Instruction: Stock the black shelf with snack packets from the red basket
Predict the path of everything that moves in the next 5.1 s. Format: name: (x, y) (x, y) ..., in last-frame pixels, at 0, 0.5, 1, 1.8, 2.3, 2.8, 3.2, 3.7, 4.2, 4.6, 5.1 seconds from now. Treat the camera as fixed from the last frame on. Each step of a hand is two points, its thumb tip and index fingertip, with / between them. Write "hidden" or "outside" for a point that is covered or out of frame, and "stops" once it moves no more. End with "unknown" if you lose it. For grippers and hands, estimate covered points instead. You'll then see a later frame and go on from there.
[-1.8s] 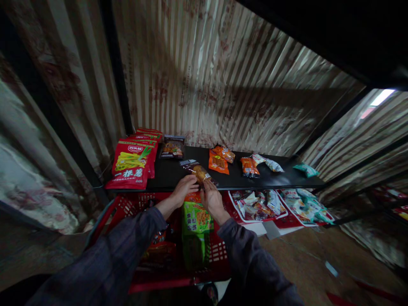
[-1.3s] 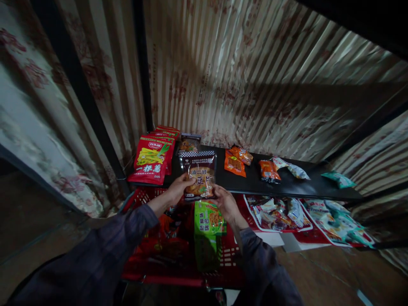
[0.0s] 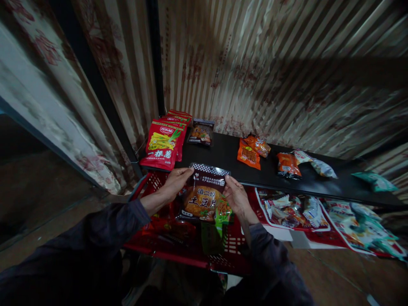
dark brown potato slice packet with checkered top: (205, 194) (204, 191) (210, 192) (213, 193) (213, 193) (216, 191) (211, 183) (206, 173) (210, 174) (216, 170) (212, 159)
left hand: (197, 168)/(196, 176) (196, 166)/(194, 175) (201, 168)/(201, 175) (206, 180)/(201, 186) (203, 183)/(195, 188) (206, 190)/(204, 193) (199, 177)/(199, 181) (194, 170)/(192, 175) (199, 176)/(198, 176) (202, 182)/(200, 181) (196, 174)/(195, 171)
right hand: (225, 176)/(225, 177) (226, 174)/(224, 175) (230, 173)/(229, 175) (230, 172)/(229, 173) (230, 172)/(230, 174) (232, 172)/(233, 173) (232, 170)/(230, 174) (222, 178)/(223, 179) unknown

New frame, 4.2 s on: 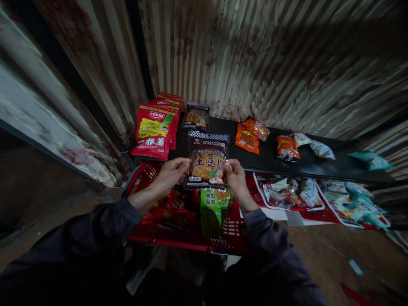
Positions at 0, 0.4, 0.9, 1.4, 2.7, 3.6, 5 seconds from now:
dark brown potato slice packet with checkered top: (207, 161) (212, 157) (207, 145) (209, 146) (203, 144) (198, 150) (197, 160)
left hand: (194, 164)/(193, 164) (197, 170)/(196, 169) (191, 161)/(189, 159) (192, 162)/(191, 159) (188, 155)/(187, 161) (183, 149)/(182, 154) (189, 158)/(189, 157)

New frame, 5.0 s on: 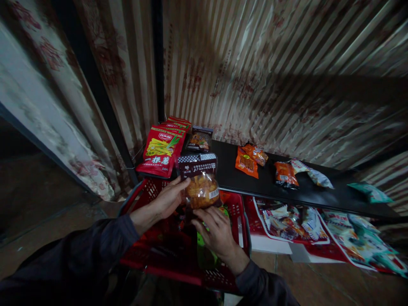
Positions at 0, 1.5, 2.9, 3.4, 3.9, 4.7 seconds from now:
dark brown potato slice packet with checkered top: (200, 181) (207, 202) (212, 189) (216, 188) (209, 171) (209, 170)
left hand: (193, 179)/(192, 178) (193, 178)/(192, 180) (203, 196)/(201, 188) (204, 205)/(206, 186) (197, 192)/(195, 172) (198, 194)/(194, 171)
right hand: (195, 220)/(191, 213) (229, 194)/(228, 194) (225, 193)/(230, 194) (232, 189)/(235, 189) (225, 195)/(226, 192) (229, 191)/(228, 190)

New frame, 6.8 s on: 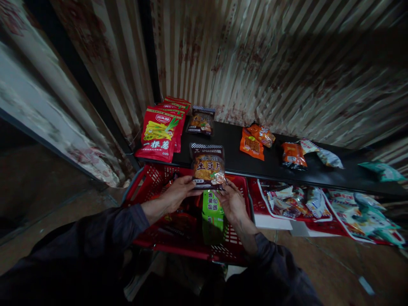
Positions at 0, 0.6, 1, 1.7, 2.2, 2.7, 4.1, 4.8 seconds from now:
dark brown potato slice packet with checkered top: (208, 167) (206, 167) (204, 170) (208, 138) (202, 126) stops
left hand: (201, 183)/(200, 182) (195, 173)/(195, 176) (194, 167)/(193, 173) (194, 139)/(195, 139) (193, 130)/(190, 123) (195, 134)/(190, 124) (197, 135)/(197, 126) (196, 134)/(197, 126)
right hand: (222, 184)/(225, 181) (219, 183)/(221, 182) (214, 188)/(218, 188) (217, 151)/(220, 155) (209, 135)/(212, 140) (212, 135)/(216, 131) (204, 128)/(210, 124) (202, 128)/(209, 123)

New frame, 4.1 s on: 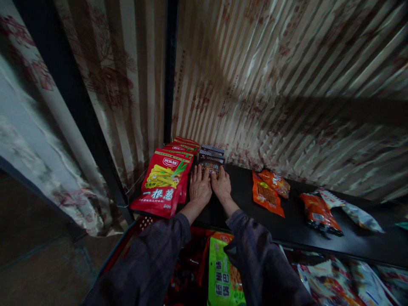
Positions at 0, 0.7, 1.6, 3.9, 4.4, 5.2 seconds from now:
orange snack packet: hidden hidden (157, 278) (188, 295) (194, 299) outside
left hand: (206, 179)/(207, 169) (206, 178)/(207, 168) outside (182, 264)/(181, 265) (185, 248)/(185, 244) outside
right hand: (214, 172)/(220, 166) (212, 172)/(219, 166) outside/(192, 302) (210, 285)/(210, 289) (219, 294)/(217, 297) (215, 293)/(210, 280)

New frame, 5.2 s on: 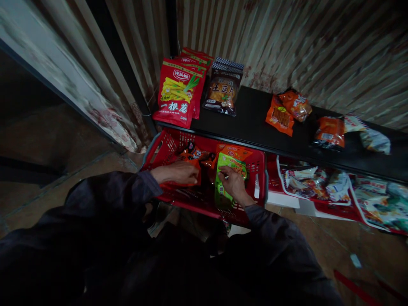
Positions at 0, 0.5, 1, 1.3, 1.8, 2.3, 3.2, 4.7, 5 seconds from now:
dark brown potato slice packet with checkered top: hidden (196, 196) (198, 194) (202, 186) (213, 169) (221, 172) (219, 159) (220, 139) (222, 137)
left hand: (193, 182)/(194, 181) (188, 198)/(190, 199) unknown
right hand: (218, 176)/(215, 171) (202, 199)/(198, 195) (206, 201)/(198, 197) (211, 182)/(209, 186) (235, 158)/(232, 158) (243, 152)/(241, 149) (242, 153)/(239, 153) (236, 160)/(230, 156) (236, 160)/(231, 157)

